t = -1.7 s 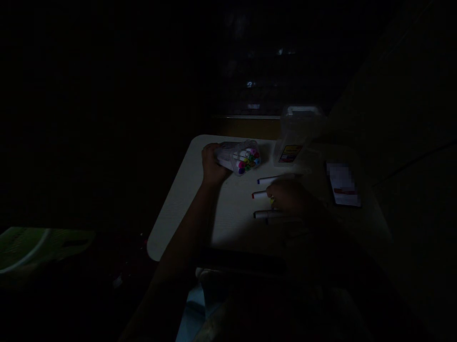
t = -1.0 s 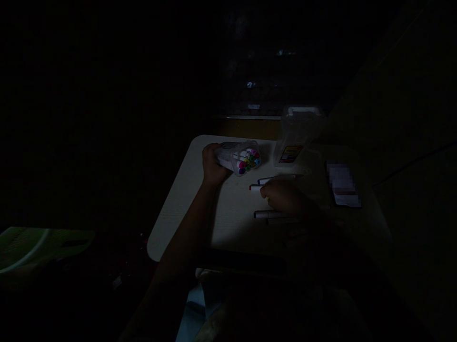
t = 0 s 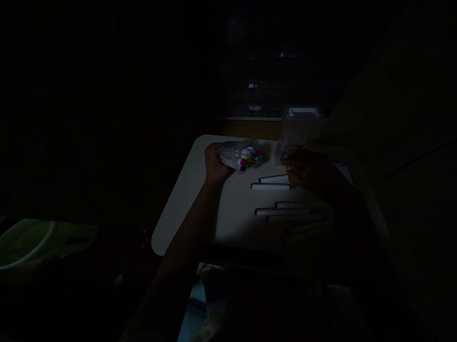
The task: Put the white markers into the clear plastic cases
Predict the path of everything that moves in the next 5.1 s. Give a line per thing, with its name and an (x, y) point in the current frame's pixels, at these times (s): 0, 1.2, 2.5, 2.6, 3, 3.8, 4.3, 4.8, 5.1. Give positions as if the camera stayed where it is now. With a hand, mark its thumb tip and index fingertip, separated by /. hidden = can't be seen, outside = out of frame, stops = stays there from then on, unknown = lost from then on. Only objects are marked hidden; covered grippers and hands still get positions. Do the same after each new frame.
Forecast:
white marker with yellow cap: (291, 171) (291, 171) (292, 176) (292, 180) (287, 175) (270, 155) (264, 157) stops
right hand: (287, 170)/(280, 166) (289, 171)/(281, 166) (290, 171)/(284, 167) (291, 170)/(286, 166) (297, 163)/(290, 158) (299, 159)/(296, 151) (285, 162)/(276, 157) (276, 166)/(274, 163) (278, 165)/(274, 163)

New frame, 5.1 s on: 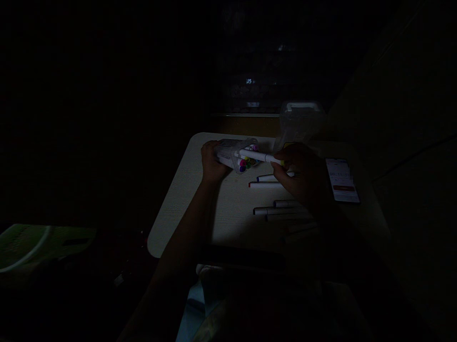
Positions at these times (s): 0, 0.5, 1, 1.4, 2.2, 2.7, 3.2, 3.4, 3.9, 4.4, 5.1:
white marker with yellow cap: (260, 157) (253, 155) (242, 155) (242, 155) (243, 154) (243, 154) (243, 154) (242, 155) (242, 155) (241, 154) hidden
white marker with purple cap: (288, 203) (288, 203) (288, 203) (288, 203) (286, 203) (279, 196) (288, 174) (299, 177) (291, 152) (278, 156) (274, 150)
right hand: (277, 163)/(273, 161) (272, 165)/(265, 161) (277, 163)/(270, 161) (278, 172)/(272, 170) (282, 203)/(277, 199) (280, 197)/(273, 195) (288, 178)/(281, 172) (301, 166)/(292, 155) (316, 146)/(315, 130) (296, 154)/(294, 141) (297, 147)/(301, 137)

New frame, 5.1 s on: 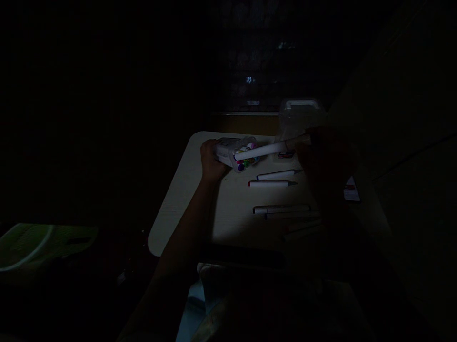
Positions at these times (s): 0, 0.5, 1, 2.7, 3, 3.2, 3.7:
white marker with yellow cap: hidden hidden (240, 149) (240, 148) (239, 149) (231, 146) (221, 127)
white marker with purple cap: (271, 148) (256, 156) (236, 153) (236, 152) (235, 153) (226, 150) (214, 126)
left hand: (235, 156)/(220, 145) (236, 156)/(221, 145) (234, 156)/(221, 144) (234, 156)/(219, 143) (236, 158)/(220, 143) (236, 160)/(222, 144) (230, 165)/(227, 155)
right hand: (296, 146)/(300, 135) (270, 162)/(263, 156) (273, 161)/(266, 160) (280, 158)/(270, 156) stops

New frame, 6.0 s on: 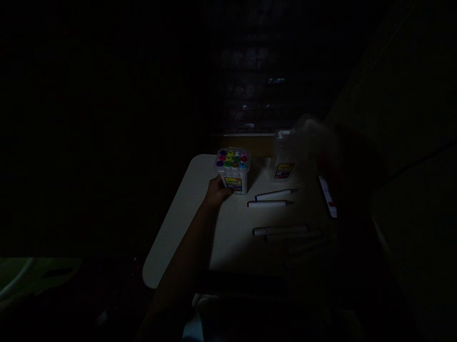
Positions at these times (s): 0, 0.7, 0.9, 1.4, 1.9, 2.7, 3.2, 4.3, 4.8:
clear plastic case full of markers: (234, 174) (237, 175) (236, 175) (235, 174) (235, 174) (224, 166) (218, 163) (209, 161) (209, 161)
clear lid with white handle: (314, 142) (228, 152) (226, 155) (228, 156) (228, 157) (219, 147) (215, 145) (206, 143) (206, 143)
clear plastic case with hinged lid: (287, 159) (287, 159) (287, 159) (287, 159) (287, 159) (287, 159) (290, 155) (263, 170) (264, 179)
left hand: (232, 191)/(232, 180) (233, 190)/(233, 179) (233, 190)/(234, 179) (232, 190)/(233, 179) (232, 189)/(233, 178) (224, 183)/(223, 170) (214, 178)/(206, 167) (257, 198)/(253, 174) (256, 195)/(250, 172)
right hand: (307, 154)/(319, 131) (234, 163)/(239, 145) (232, 164)/(237, 148) (233, 171)/(233, 150) (233, 171)/(232, 149) (314, 152)/(313, 141) (302, 158)/(308, 137) (267, 179)/(277, 163) (269, 186)/(277, 165)

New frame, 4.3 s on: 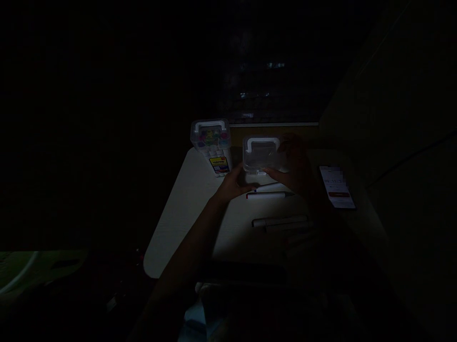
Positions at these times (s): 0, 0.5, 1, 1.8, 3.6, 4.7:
clear plastic case with hinged lid: (262, 161) (263, 169) (266, 171) (250, 156) (250, 159) (253, 163)
white marker with blue cap: (272, 187) (272, 187) (272, 187) (272, 187) (294, 163) (257, 173)
left hand: (256, 190)/(251, 165) (255, 187)/(249, 164) (254, 188)/(248, 167) (251, 180)/(242, 159) stops
right hand: (266, 170)/(277, 153) (268, 177)/(277, 154) (288, 153)/(279, 142) (289, 174)/(285, 168) (314, 165)/(311, 153) (287, 172)/(286, 171)

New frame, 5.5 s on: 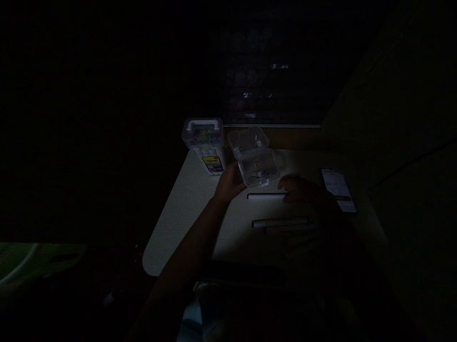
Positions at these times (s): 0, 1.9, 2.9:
white marker with red cap: (268, 196) (288, 171) (262, 178)
right hand: (286, 199)/(278, 190) (312, 171)/(307, 161) (283, 177)/(278, 177)

